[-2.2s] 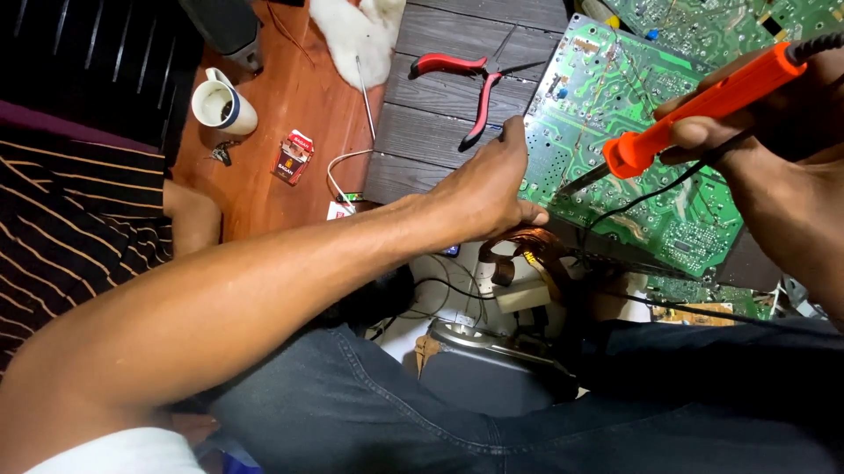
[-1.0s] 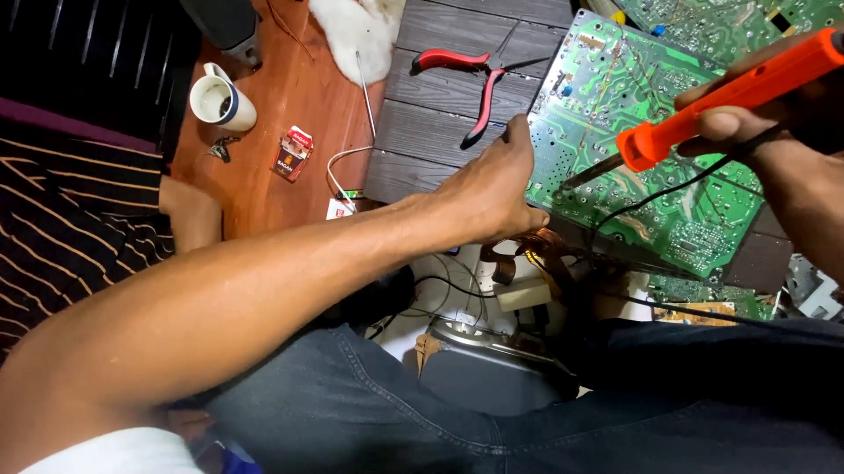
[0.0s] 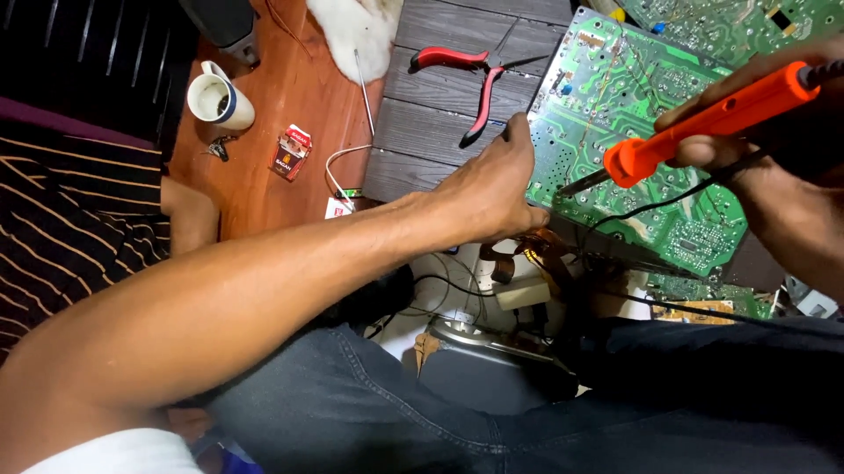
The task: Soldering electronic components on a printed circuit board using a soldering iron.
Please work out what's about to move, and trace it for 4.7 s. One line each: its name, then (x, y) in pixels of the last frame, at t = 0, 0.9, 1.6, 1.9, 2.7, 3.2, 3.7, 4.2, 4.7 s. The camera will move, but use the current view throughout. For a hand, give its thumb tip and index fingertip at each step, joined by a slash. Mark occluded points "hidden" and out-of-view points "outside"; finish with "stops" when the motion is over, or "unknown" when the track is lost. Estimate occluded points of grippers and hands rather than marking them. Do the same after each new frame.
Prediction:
orange soldering iron: (699, 126) (702, 132) (702, 148) (701, 149) (704, 155) (704, 146) (713, 125) (719, 84) (715, 100)
left hand: (550, 223)/(522, 134) (547, 220)/(519, 127) (543, 220)/(519, 125) (543, 221)/(517, 123) (545, 220)/(518, 125) (548, 217)/(518, 118) (549, 220)/(523, 129) (547, 234)/(519, 111) (542, 230)/(522, 108)
right hand: (667, 140)/(696, 105) (678, 147)/(705, 95) (703, 150)/(699, 136) (714, 148)/(700, 138) (694, 166)/(692, 143) (698, 160)/(700, 133) (706, 139)/(706, 104) (714, 97)/(720, 53) (704, 121)/(702, 75)

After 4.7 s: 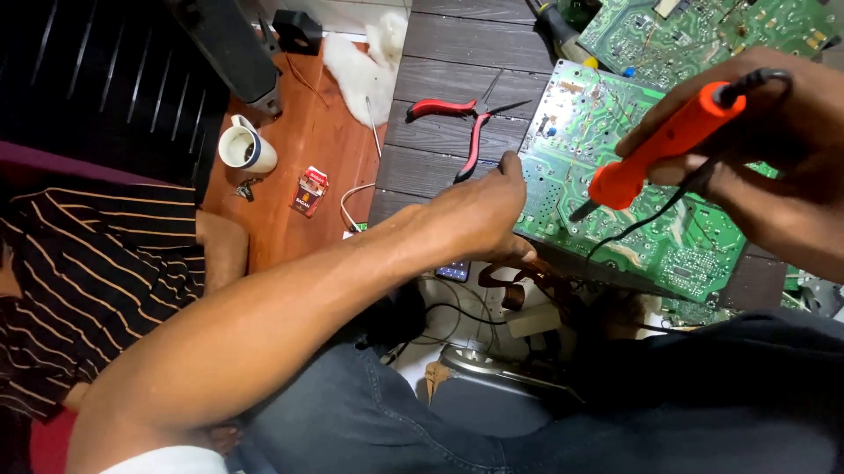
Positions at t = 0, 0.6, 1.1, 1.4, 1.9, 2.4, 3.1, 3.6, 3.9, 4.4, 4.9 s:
orange soldering iron: (659, 147) (626, 153) (641, 141) (662, 137) (639, 145) (628, 147) (609, 160) (605, 162) (602, 162) (602, 164) (606, 175)
left hand: (534, 261)/(510, 149) (504, 241)/(507, 147) (524, 255)/(492, 217) (523, 253)/(490, 240) (539, 255)/(545, 268) (547, 252)/(540, 271) (538, 255)/(526, 258) (536, 258)/(524, 253) (537, 256)/(525, 254) stops
right hand: (651, 166)/(646, 126) (627, 174)/(616, 122) (652, 151)/(637, 118) (672, 139)/(659, 123) (645, 157)/(644, 126) (628, 164)/(627, 129) (617, 173)/(605, 145) (603, 178)/(601, 144) (602, 175)/(598, 143) (603, 178)/(594, 149) (627, 186)/(588, 166)

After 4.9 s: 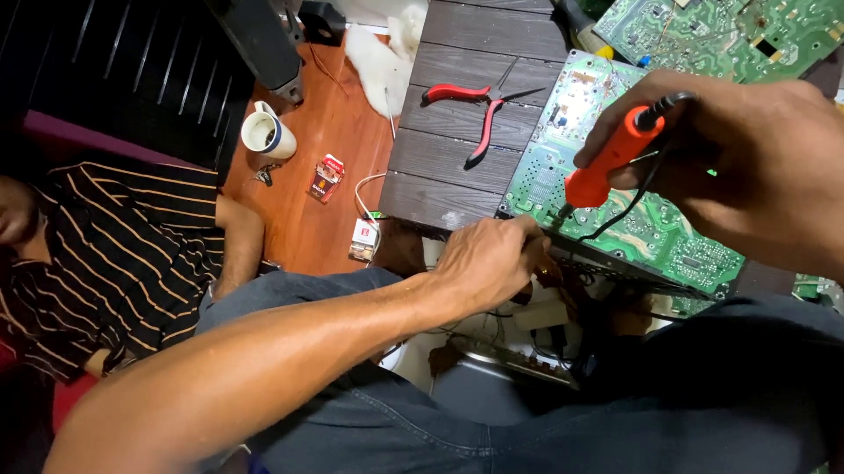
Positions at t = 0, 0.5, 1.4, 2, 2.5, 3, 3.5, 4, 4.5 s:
orange soldering iron: (613, 157) (617, 168) (619, 164) (616, 168) (617, 161) (616, 162) (615, 164) (611, 162) (634, 144)
right hand: (634, 168)/(595, 147) (629, 183)/(595, 161) (631, 179)/(597, 159) (628, 183)/(593, 159) (634, 178)/(594, 153) (627, 181)/(591, 157) (621, 178)/(589, 159) (628, 166)/(588, 153) (633, 158)/(613, 135)

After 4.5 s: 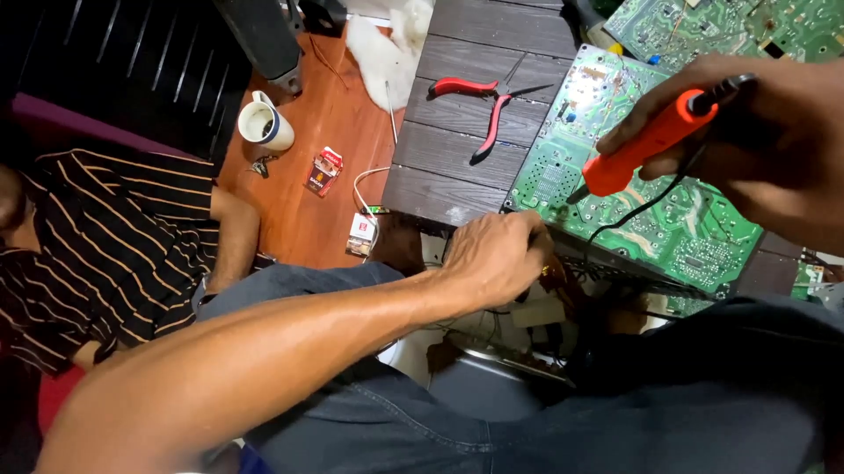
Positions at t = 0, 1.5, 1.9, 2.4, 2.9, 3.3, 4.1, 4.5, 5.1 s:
orange soldering iron: (649, 142) (635, 149) (632, 154) (622, 166) (635, 154) (639, 159) (636, 167) (633, 169) (628, 182)
right hand: (647, 156)/(627, 133) (634, 164)/(620, 141) (632, 163)/(618, 146) (627, 178)/(601, 159) (634, 159)/(617, 161) (637, 166)/(621, 164) (630, 181)/(608, 165) (635, 180)/(608, 161) (628, 182)/(594, 175)

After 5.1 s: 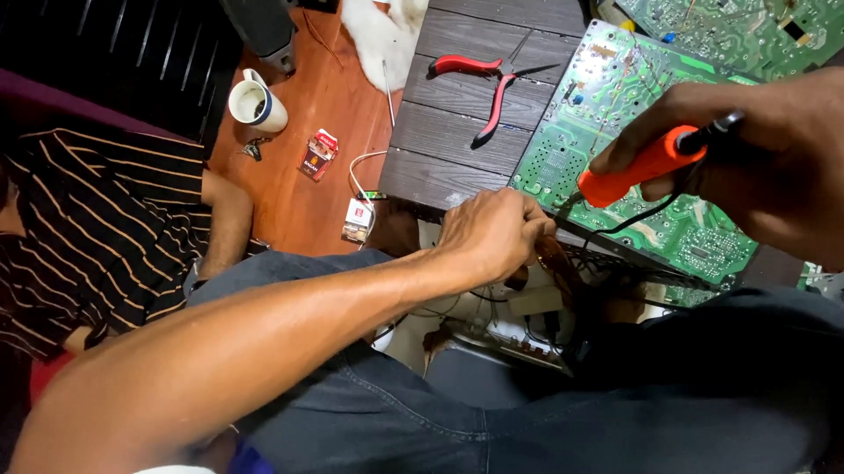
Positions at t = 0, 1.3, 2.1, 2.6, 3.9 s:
orange soldering iron: (641, 166) (651, 152) (660, 173) (674, 156) (668, 147)
left hand: (552, 223)/(541, 241) (542, 226)/(540, 238) (542, 223)/(528, 248) (543, 225)/(520, 249) (543, 223)/(517, 245)
right hand: (641, 166)/(605, 158) (640, 161)/(625, 153) (663, 176)/(633, 177) (658, 166)/(626, 152) (671, 153)/(648, 145)

